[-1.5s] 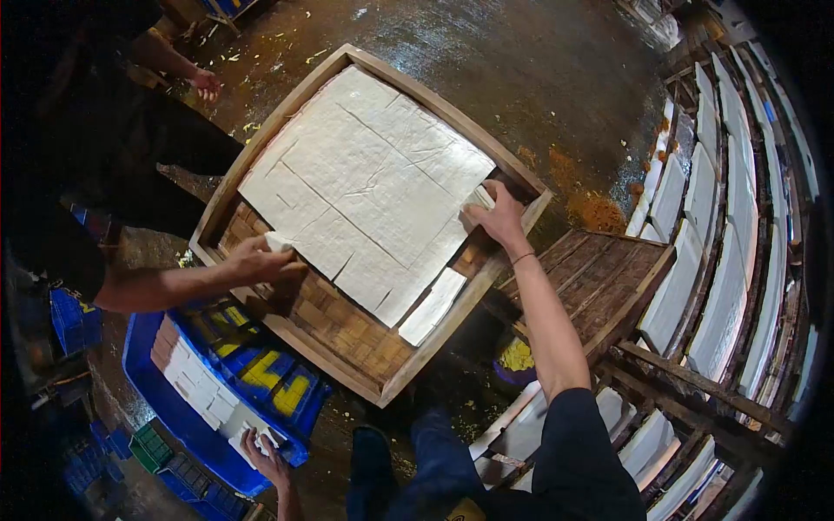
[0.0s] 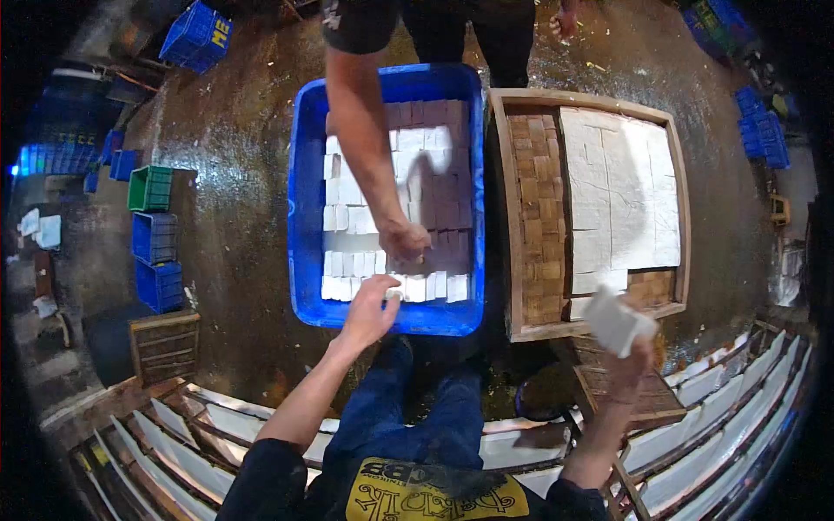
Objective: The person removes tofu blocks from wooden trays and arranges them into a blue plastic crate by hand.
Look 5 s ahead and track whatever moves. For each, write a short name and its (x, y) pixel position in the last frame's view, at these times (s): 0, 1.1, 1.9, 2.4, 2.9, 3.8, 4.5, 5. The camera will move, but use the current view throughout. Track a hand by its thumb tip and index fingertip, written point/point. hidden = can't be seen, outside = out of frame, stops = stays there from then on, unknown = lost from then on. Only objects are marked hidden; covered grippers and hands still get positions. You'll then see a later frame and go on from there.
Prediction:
stack of white tofu blocks: (618, 322) (343, 238) hidden hidden hidden hidden hidden hidden
stack of white tofu blocks: (602, 302) (602, 302) (602, 302) (608, 302) (567, 317) hidden hidden hidden
white tofu block: (579, 309) (579, 309) (579, 309) (579, 309) (579, 309) (600, 306) (525, 294) (433, 267)
left hand: (390, 296)/(391, 284) (351, 286)/(344, 256) (370, 272)/(360, 242) (436, 298)/(434, 281) (429, 298)/(423, 279) (424, 296)/(413, 272) (451, 300)/(447, 277) (434, 311)/(429, 295)
right hand: (637, 337)/(623, 297) (321, 240)/(350, 230) (642, 324)/(647, 316) (613, 300)/(625, 298) (574, 318)/(579, 295) (606, 297)/(615, 288) (537, 300)/(540, 279) (432, 269)/(425, 258)

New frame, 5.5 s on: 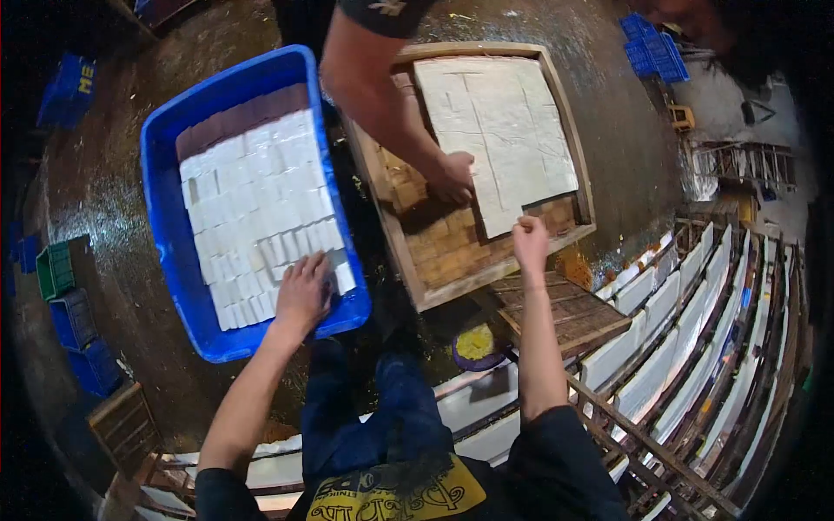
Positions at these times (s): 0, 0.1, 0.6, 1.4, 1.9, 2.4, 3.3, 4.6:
stack of white tofu blocks: (512, 219) (513, 220) (516, 217) (303, 269) hidden hidden hidden hidden
stack of white tofu blocks: hidden hidden hidden hidden (575, 192) (575, 187) (574, 183) (524, 197)
left hand: (325, 288)/(327, 260) (324, 284)/(329, 262) (318, 279)/(324, 268) (297, 308)/(307, 279) (330, 282)/(341, 258) (335, 300)/(343, 281) (339, 285)/(330, 267) (346, 285)/(340, 269)
right hand: (515, 224)/(522, 217) (507, 223)/(522, 215) (515, 216)/(528, 209) (316, 260)/(315, 256) (504, 237)/(508, 221) (571, 185)/(575, 192) (565, 180)/(569, 174) (519, 204)/(535, 184)

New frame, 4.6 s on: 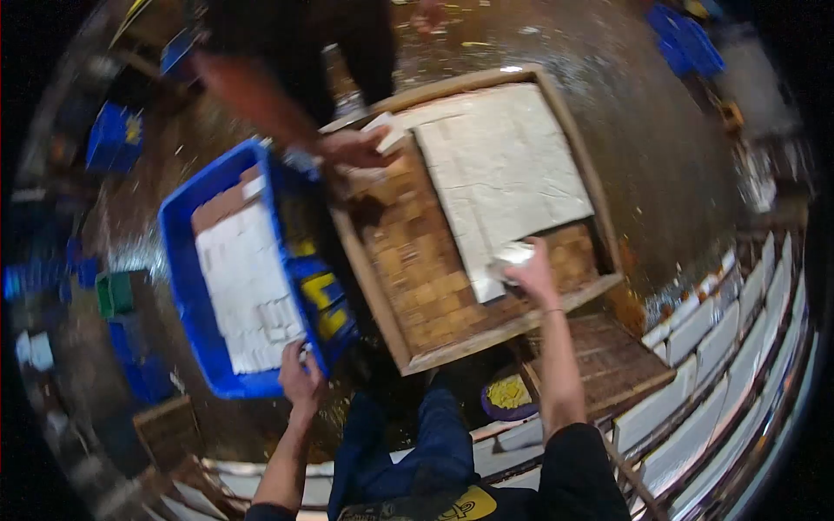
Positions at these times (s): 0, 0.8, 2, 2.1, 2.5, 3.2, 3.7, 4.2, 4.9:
stack of white tofu blocks: (513, 257) (213, 372) (234, 366) stops
stack of white tofu blocks: hidden hidden (581, 206) (579, 202) (565, 209) (535, 219) (530, 223) (505, 228) (241, 378)
left hand: (308, 355)/(302, 340) (185, 397)/(180, 390) (255, 361)/(245, 346) (257, 357)/(245, 346) (253, 354)/(242, 348) (251, 355)/(242, 349) stops
right hand: (507, 265)/(530, 237) (204, 377)/(219, 365) (578, 200)/(590, 212) (578, 197)/(589, 210) (560, 206)/(574, 205) (525, 219)/(548, 205) (521, 221)/(527, 218) (489, 237)/(523, 212) (234, 380)/(241, 363)

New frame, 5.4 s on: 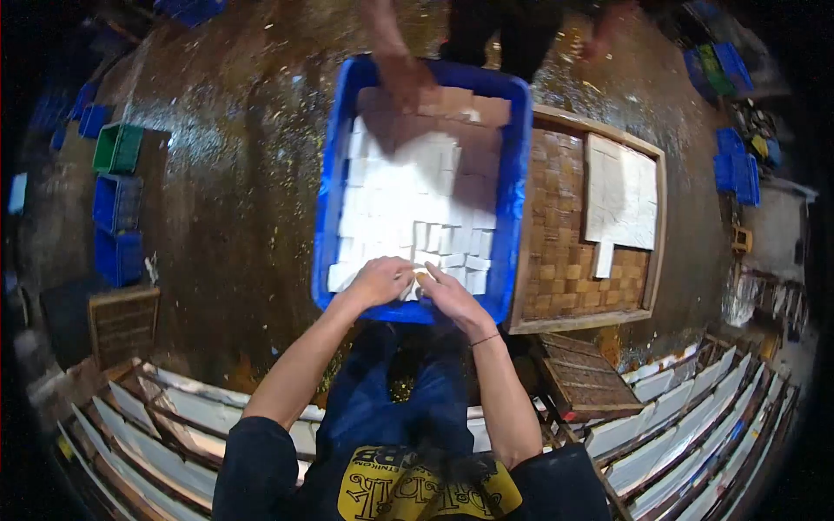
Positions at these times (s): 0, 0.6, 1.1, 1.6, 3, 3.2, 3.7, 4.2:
stack of white tofu blocks: hidden (652, 246) (652, 240) (643, 238) (619, 237) (635, 244) (501, 302) (470, 285)
left hand: (409, 276)/(410, 267) (427, 295)/(429, 273) (450, 280)/(441, 266) (445, 280)/(437, 265) (448, 276)/(438, 261) (449, 275)/(441, 261) (429, 277)/(425, 262) (463, 283)/(461, 270)
right hand: (426, 274)/(431, 265) (647, 258)/(648, 260) (649, 237)/(650, 245) (640, 234)/(648, 235) (613, 232)/(618, 226) (645, 239)/(636, 234) (502, 299)/(488, 283) (484, 277)/(486, 265)

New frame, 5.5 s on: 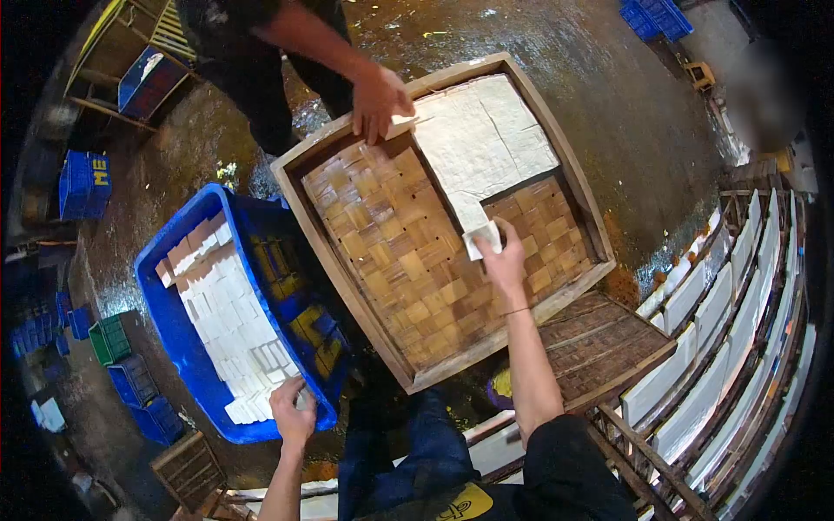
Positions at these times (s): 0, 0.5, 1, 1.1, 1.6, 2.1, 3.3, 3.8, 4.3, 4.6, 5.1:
stack of white tofu blocks: (482, 240) (454, 234) (268, 421) (262, 421) (298, 398) hidden hidden hidden hidden hidden hidden
stack of white tofu blocks: hidden hidden hidden hidden hidden (522, 177) (525, 163) (507, 173) (489, 184) (470, 198) (479, 227)
left hand: (309, 397)/(301, 384) (290, 395)/(283, 383) (312, 390)/(300, 380) (307, 390)/(299, 382) (296, 404)/(294, 388) (324, 404)/(316, 375) (317, 398)/(298, 379) stops
right hand: (478, 237)/(493, 220) (445, 237)/(456, 213) (257, 426)/(253, 401) (252, 425)/(254, 404) (295, 411)/(306, 400) (474, 262)/(485, 246) (521, 163)/(538, 159) (502, 175)/(523, 163) (484, 186)/(498, 171) (462, 217)/(484, 179) (468, 237)/(476, 211)

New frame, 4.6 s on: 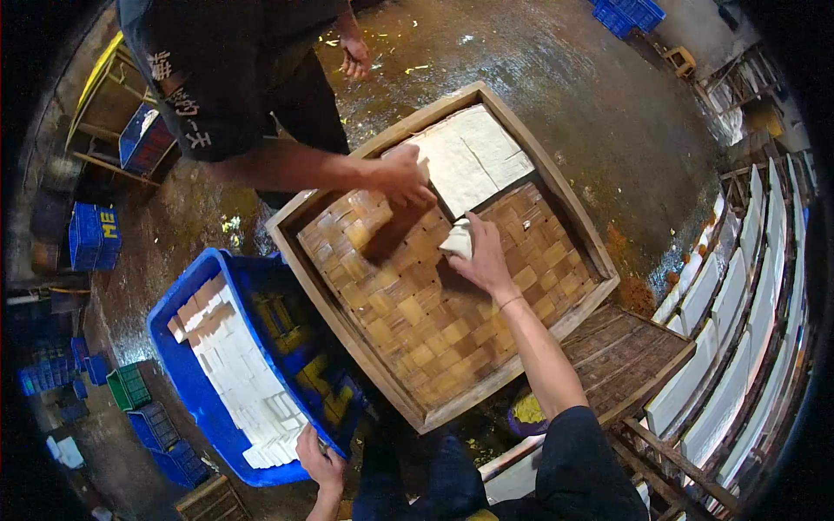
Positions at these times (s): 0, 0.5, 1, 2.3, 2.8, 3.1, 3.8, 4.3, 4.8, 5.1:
stack of white tofu blocks: (457, 240) (472, 266) (216, 465) hidden hidden hidden hidden hidden hidden hidden
stack of white tofu blocks: hidden hidden hidden (525, 168) (520, 161) (498, 175) (495, 183) (468, 193) (319, 397) (238, 442)
left hand: (329, 449)/(314, 426) (326, 447)/(310, 425) (262, 461)/(249, 447) (262, 439)/(252, 422) (263, 435)/(249, 418) (264, 435)/(241, 420) (262, 441)/(241, 434) (261, 445)/(241, 436) (250, 447)/(234, 437) (249, 438)/(242, 427)
right hand: (453, 259)/(471, 218) (462, 278)/(467, 250) (223, 461)/(222, 444) (524, 170)/(537, 177) (512, 159)/(526, 156) (490, 177)/(505, 164) (495, 175)/(497, 171) (464, 193)/(479, 173) (312, 400)/(315, 364) (231, 447)/(243, 437)

